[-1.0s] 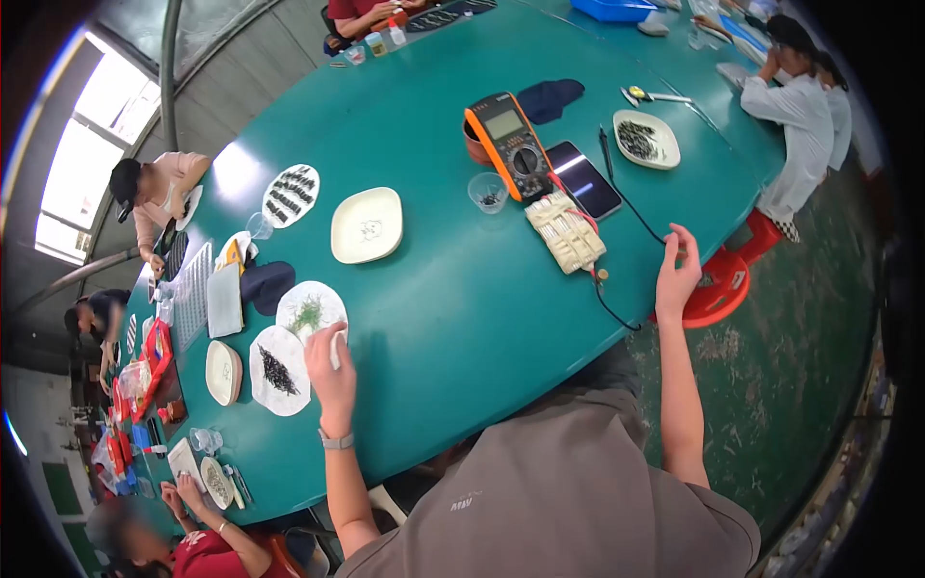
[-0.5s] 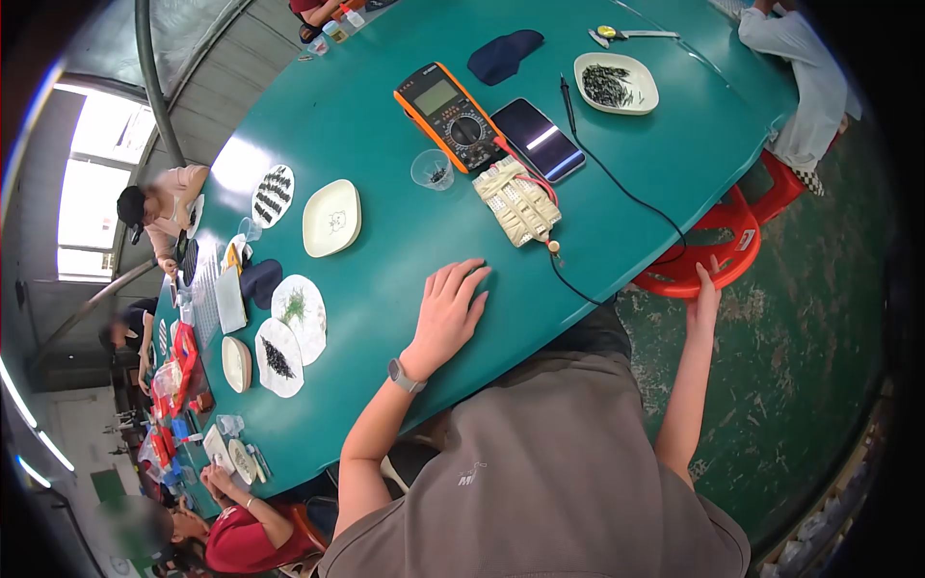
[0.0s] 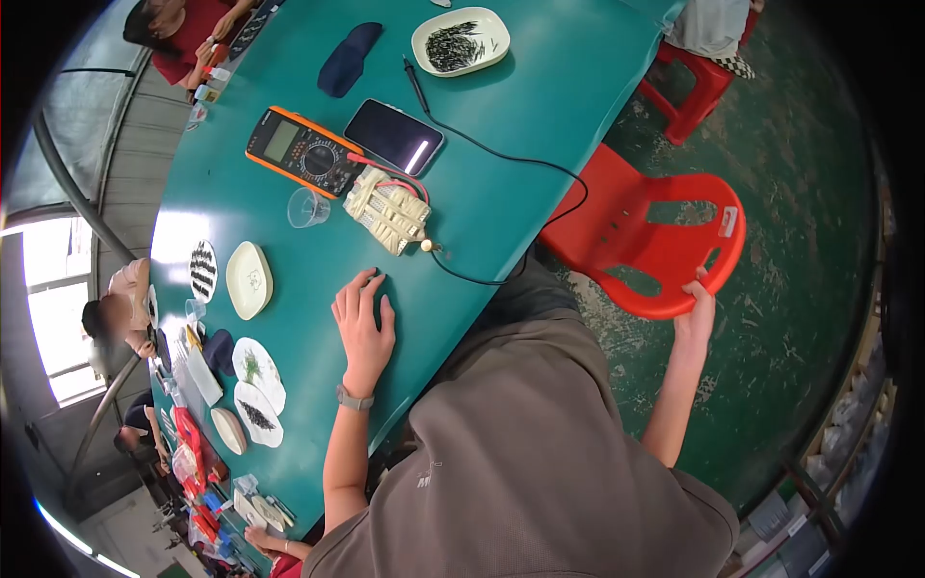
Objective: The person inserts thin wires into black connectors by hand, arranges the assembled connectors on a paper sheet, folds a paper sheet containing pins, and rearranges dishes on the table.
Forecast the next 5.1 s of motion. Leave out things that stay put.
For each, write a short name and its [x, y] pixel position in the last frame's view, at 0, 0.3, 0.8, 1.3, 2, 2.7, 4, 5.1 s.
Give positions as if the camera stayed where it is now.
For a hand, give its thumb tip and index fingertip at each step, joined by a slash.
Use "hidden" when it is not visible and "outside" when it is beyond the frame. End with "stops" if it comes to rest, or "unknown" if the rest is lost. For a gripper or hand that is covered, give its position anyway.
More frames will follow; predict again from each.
red plastic chair: [636, 234] [655, 267] [656, 283] [661, 277] stops
dark cloth with rows of connectors: [249, 29] [249, 29] [249, 29] [249, 29] [249, 29] [249, 29] [249, 29] [246, 48]
left hand: [384, 300]/[381, 278] [383, 300]/[379, 277] [384, 299]/[381, 278] [381, 299]/[374, 277] [376, 304]/[368, 285] [375, 307]/[364, 287] [370, 306]/[365, 270] [354, 321]/[364, 276]
right hand: [688, 286]/[698, 265] [724, 350]/[733, 328] [739, 319]/[762, 314] [565, 278]/[560, 277] [571, 286]/[569, 283] [609, 260]/[610, 262] [246, 59]/[251, 42] [247, 67]/[250, 56]

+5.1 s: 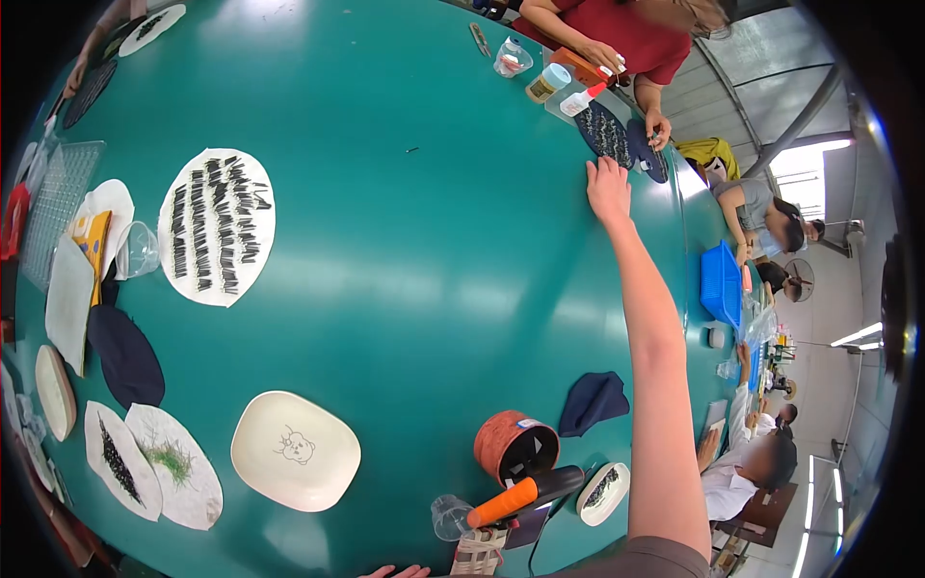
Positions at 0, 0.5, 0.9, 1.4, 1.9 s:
dark cloth with rows of connectors: [603, 133] [586, 175] [557, 222] [502, 262] [400, 380]
cream dish with cartoon drawing: [295, 449] [295, 449] [295, 449] [295, 449] [248, 431]
left hand: outside/[420, 573] outside/[420, 577] outside outside [245, 487]/[247, 485]
right hand: [588, 165]/[600, 161] [570, 217]/[579, 220] [534, 285]/[541, 279] [468, 341]/[477, 322] [357, 460]/[363, 439]

